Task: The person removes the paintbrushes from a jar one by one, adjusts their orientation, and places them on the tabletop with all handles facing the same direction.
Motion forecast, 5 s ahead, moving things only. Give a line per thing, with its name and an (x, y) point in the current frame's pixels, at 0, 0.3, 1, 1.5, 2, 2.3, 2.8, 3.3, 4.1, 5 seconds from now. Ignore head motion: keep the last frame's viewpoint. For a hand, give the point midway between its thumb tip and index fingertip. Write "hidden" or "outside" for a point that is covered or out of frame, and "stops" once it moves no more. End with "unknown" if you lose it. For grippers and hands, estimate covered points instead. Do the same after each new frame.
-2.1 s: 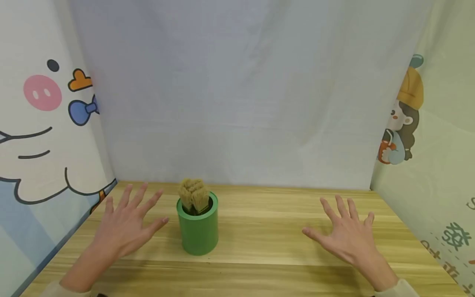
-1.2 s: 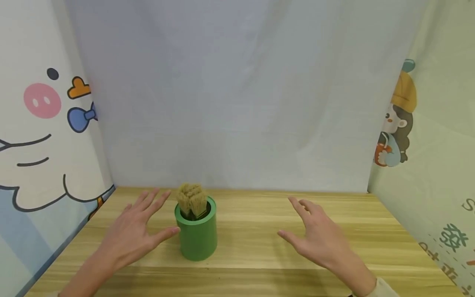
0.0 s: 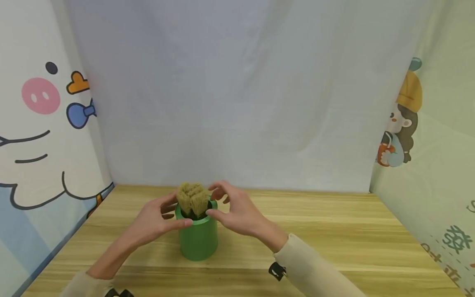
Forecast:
yellow-handled paintbrush: (200, 207) (200, 207) (200, 207) (199, 207) (199, 207) (199, 207) (201, 203) (204, 192) (226, 171) (247, 200)
right hand: (206, 198) (202, 197) (201, 197) (199, 199) (199, 200) (200, 199) (202, 190) (206, 172) (228, 147) (247, 174)

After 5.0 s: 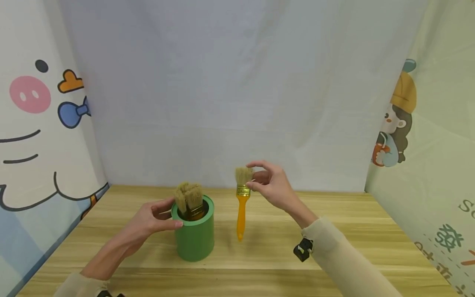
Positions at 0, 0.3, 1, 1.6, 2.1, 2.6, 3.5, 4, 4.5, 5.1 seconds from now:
yellow-handled paintbrush: (243, 200) (245, 209) (244, 222) (243, 227) (241, 233) (240, 236) (241, 240) stops
right hand: (243, 174) (244, 183) (243, 195) (242, 201) (240, 208) (239, 210) (240, 214) (242, 214) (243, 211) (231, 208)

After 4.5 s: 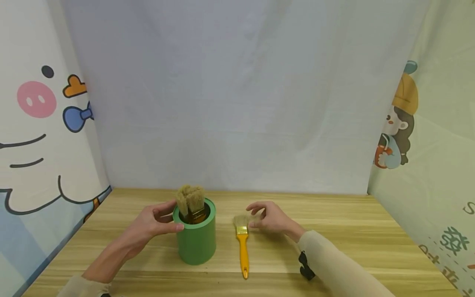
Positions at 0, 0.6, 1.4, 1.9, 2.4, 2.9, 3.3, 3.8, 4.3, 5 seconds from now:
yellow-handled paintbrush: (197, 207) (197, 207) (197, 207) (193, 208) (192, 210) (197, 208) (197, 208) (200, 202) (206, 191) (220, 176)
right hand: (245, 214) (233, 211) (204, 201) (199, 201) (194, 202) (198, 199) (199, 200) (200, 188) (208, 171) (224, 155)

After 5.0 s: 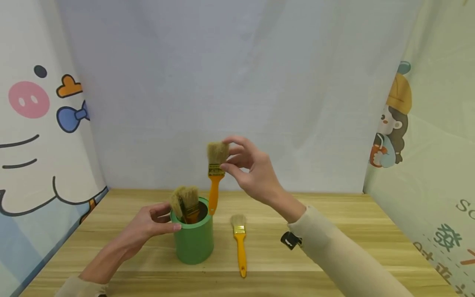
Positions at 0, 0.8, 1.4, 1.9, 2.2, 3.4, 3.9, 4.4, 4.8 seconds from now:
yellow-handled paintbrush: (216, 176) (250, 203) (260, 221) (263, 231) (263, 236) (261, 241) stops
right hand: (220, 155) (247, 179) (257, 194) (259, 204) (259, 208) (256, 217) stops

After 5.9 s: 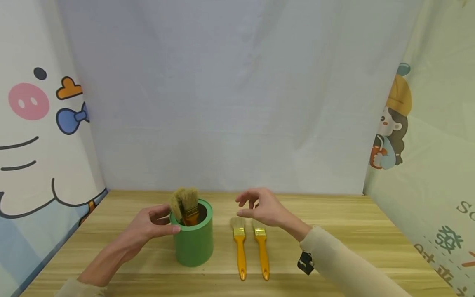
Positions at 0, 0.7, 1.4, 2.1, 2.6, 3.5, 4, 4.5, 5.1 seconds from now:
yellow-handled paintbrush: (191, 210) (191, 210) (188, 209) (189, 211) (188, 210) (196, 200) (199, 190) (210, 175) (229, 197)
right hand: (234, 205) (199, 196) (189, 198) (189, 201) (191, 202) (197, 184) (201, 169) (213, 154) (231, 173)

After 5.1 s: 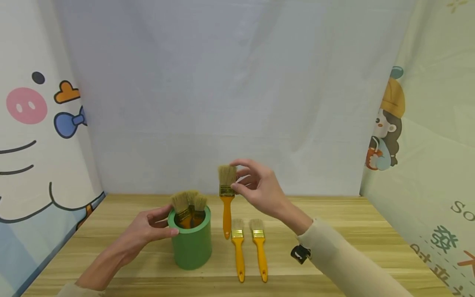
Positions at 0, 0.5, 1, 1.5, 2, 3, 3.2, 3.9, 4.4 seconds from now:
yellow-handled paintbrush: (227, 199) (242, 215) (255, 224) (273, 232) (279, 240) (280, 245) stops
right hand: (228, 174) (241, 188) (254, 195) (270, 203) (274, 213) (271, 217) (272, 218) stops

